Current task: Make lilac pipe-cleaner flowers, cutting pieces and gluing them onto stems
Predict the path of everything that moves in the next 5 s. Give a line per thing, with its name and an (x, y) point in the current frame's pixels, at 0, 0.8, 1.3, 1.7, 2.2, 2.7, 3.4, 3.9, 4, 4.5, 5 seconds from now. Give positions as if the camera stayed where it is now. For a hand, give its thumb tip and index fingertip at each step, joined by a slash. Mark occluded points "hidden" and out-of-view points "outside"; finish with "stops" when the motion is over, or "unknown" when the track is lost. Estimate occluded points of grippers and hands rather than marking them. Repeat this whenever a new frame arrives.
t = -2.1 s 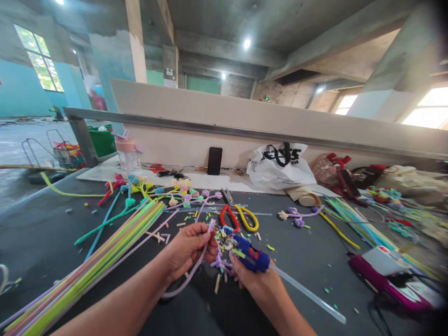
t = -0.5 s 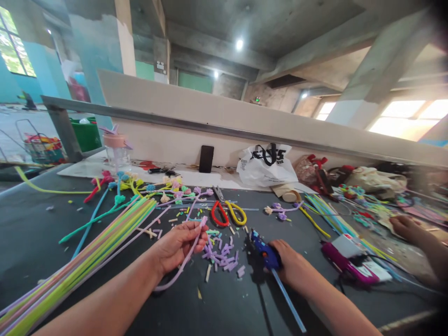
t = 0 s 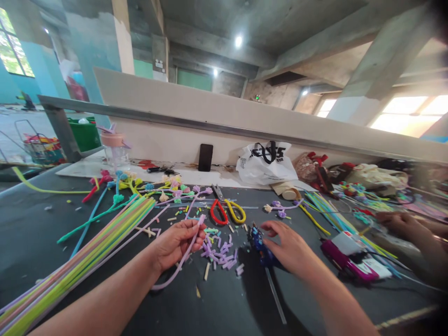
long lilac pipe-cleaner stem: (184, 259) (186, 259) (190, 261) (194, 265) (192, 264) (183, 267) (181, 269) (180, 272) (179, 273) (208, 238) (209, 238)
short lilac pipe-cleaner piece: hidden hidden (220, 231) (214, 236) stops
left hand: (201, 229)/(204, 229) (203, 230)/(206, 232) (206, 235)/(210, 238) (211, 243)/(213, 245) (212, 243)/(213, 248) (213, 241)/(210, 246) stops
right hand: (266, 242)/(260, 231) (217, 243)/(210, 241) (223, 226)/(225, 230) (217, 233)/(219, 237) (217, 233)/(218, 237) (214, 233)/(218, 235) (213, 234)/(212, 233) (214, 235)/(214, 238) stops

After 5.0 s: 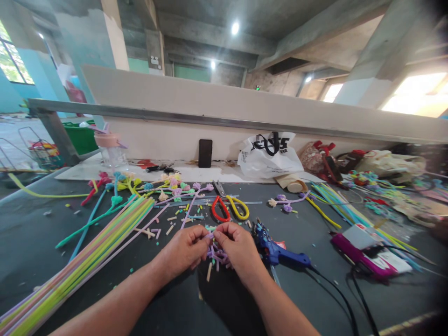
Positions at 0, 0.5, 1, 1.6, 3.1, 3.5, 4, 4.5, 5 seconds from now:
long lilac pipe-cleaner stem: (209, 238) (209, 239) (179, 272) (208, 243) (180, 268) (180, 264) (199, 222) stops
blue hot glue gun: (274, 251) (274, 251) (274, 251) (274, 251) (271, 248) (268, 237) (242, 239) (238, 243) (236, 242)
short lilac pipe-cleaner piece: (211, 236) (211, 236) (201, 227) (209, 241) hidden hidden hidden hidden hidden
left hand: (214, 238)/(208, 249) (213, 238)/(208, 250) (209, 239)/(211, 244) (215, 251)/(212, 260) (204, 231)/(206, 237) (204, 229)/(203, 237) (199, 220)/(199, 230) stops
right hand: (215, 233)/(216, 236) (214, 233)/(215, 236) (215, 231)/(213, 224) (210, 239)/(210, 237) (298, 270)/(273, 235) (282, 248)/(270, 225) (227, 240)/(228, 238) (224, 247)/(228, 241) (224, 248)/(228, 251)

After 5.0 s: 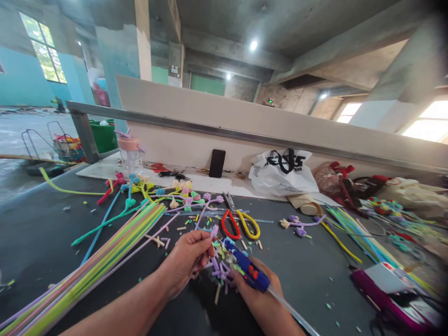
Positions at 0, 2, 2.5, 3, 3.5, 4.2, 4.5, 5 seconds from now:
long lilac pipe-cleaner stem: (211, 239) (192, 271) (192, 270) (189, 282) (192, 288) (190, 289) (189, 289) (219, 253)
blue hot glue gun: (249, 267) (290, 270) (294, 273) stops
left hand: (213, 238)/(211, 250) (212, 242)/(213, 247) (213, 242)/(213, 249) (216, 243)/(215, 250) (223, 253)/(221, 264) stops
right hand: (235, 270)/(238, 274) (309, 279)/(298, 260) (227, 266)/(223, 269) (231, 251)/(229, 249) (231, 243)/(232, 246) (227, 245)/(228, 246) (229, 243)/(230, 242) (226, 244)/(226, 242)

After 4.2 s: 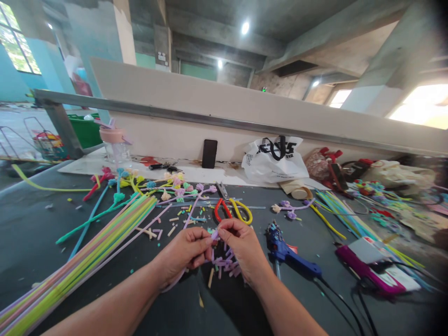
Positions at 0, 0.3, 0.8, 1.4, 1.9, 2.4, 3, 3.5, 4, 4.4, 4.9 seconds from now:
long lilac pipe-cleaner stem: (182, 274) (181, 275) (211, 239) (212, 241) (212, 240) (213, 239) (204, 234) (212, 243) (217, 241) (215, 241) (213, 241)
short lilac pipe-cleaner piece: (216, 233) (216, 233) (214, 233) (215, 237) (215, 237) (216, 235) (207, 227) (213, 240) (223, 234) (217, 236) (216, 237)
left hand: (213, 238)/(211, 251) (213, 235)/(209, 251) (214, 235)/(209, 249) (215, 238)/(209, 249) (214, 240)/(210, 250) (215, 238)/(211, 249) (208, 241)/(213, 245) (212, 251)/(214, 263) (219, 243)/(214, 255) (217, 241)/(213, 247) (215, 246)/(216, 242)
right hand: (219, 230)/(220, 231) (220, 229)/(221, 227) (217, 230)/(217, 228) (219, 234)/(219, 232) (221, 231)/(219, 230) (223, 227)/(219, 231) (226, 221)/(221, 228) (217, 232)/(215, 233) (226, 225)/(226, 230) (221, 229)/(222, 233) (219, 227)/(222, 236)

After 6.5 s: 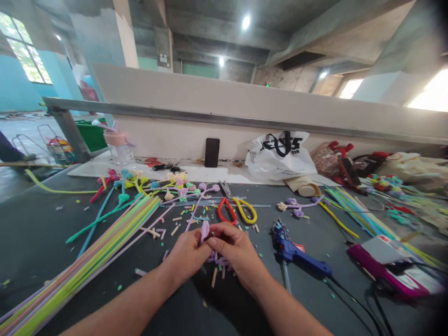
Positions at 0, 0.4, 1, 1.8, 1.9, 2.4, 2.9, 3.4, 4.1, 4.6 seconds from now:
long lilac pipe-cleaner stem: (203, 237) (206, 240) (207, 240) (236, 226) (244, 239) (241, 280) (224, 268) (226, 270) (230, 274) (219, 272)
left hand: (210, 242)/(216, 243) (209, 249)/(220, 245) (213, 247)/(220, 249) (223, 251)/(224, 253) (230, 282)/(228, 284) (233, 237)/(236, 224) (214, 236)/(219, 233) (215, 235)/(214, 237) (214, 235)/(215, 234) (208, 228)/(208, 234)
right hand: (209, 240)/(207, 232) (209, 243)/(207, 242) (207, 240)/(209, 243) (248, 212)/(248, 210) (248, 213)/(249, 211) (237, 231)/(230, 230) (214, 238)/(211, 240) (213, 240)/(209, 245) (214, 239)/(213, 242) (212, 239)/(208, 242)

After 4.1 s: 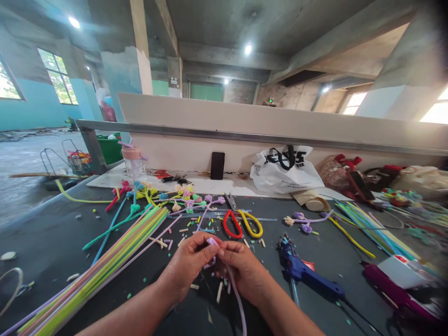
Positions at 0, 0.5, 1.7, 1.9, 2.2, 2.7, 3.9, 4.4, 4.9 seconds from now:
long lilac pipe-cleaner stem: (234, 287) (224, 283) (192, 292) (191, 294) (190, 294) (189, 293) (189, 292) stops
blue hot glue gun: (298, 269) (298, 269) (298, 269) (298, 269) (298, 269) (298, 269) (298, 269) (295, 261) (250, 264)
left hand: (219, 246)/(220, 245) (214, 239)/(213, 245) (212, 244)/(211, 248) (213, 246)/(212, 251) (212, 246)/(211, 251) (212, 246)/(210, 250) (213, 247)/(208, 255) (213, 247)/(209, 254) (211, 245)/(208, 251)
right hand: (219, 250)/(218, 254) (217, 250)/(213, 253) (239, 246)/(238, 248) (230, 256)/(232, 254) (234, 255)/(233, 254) (223, 254)/(219, 255) (258, 245)/(245, 229) (311, 279)/(301, 253) (245, 271)/(244, 260)

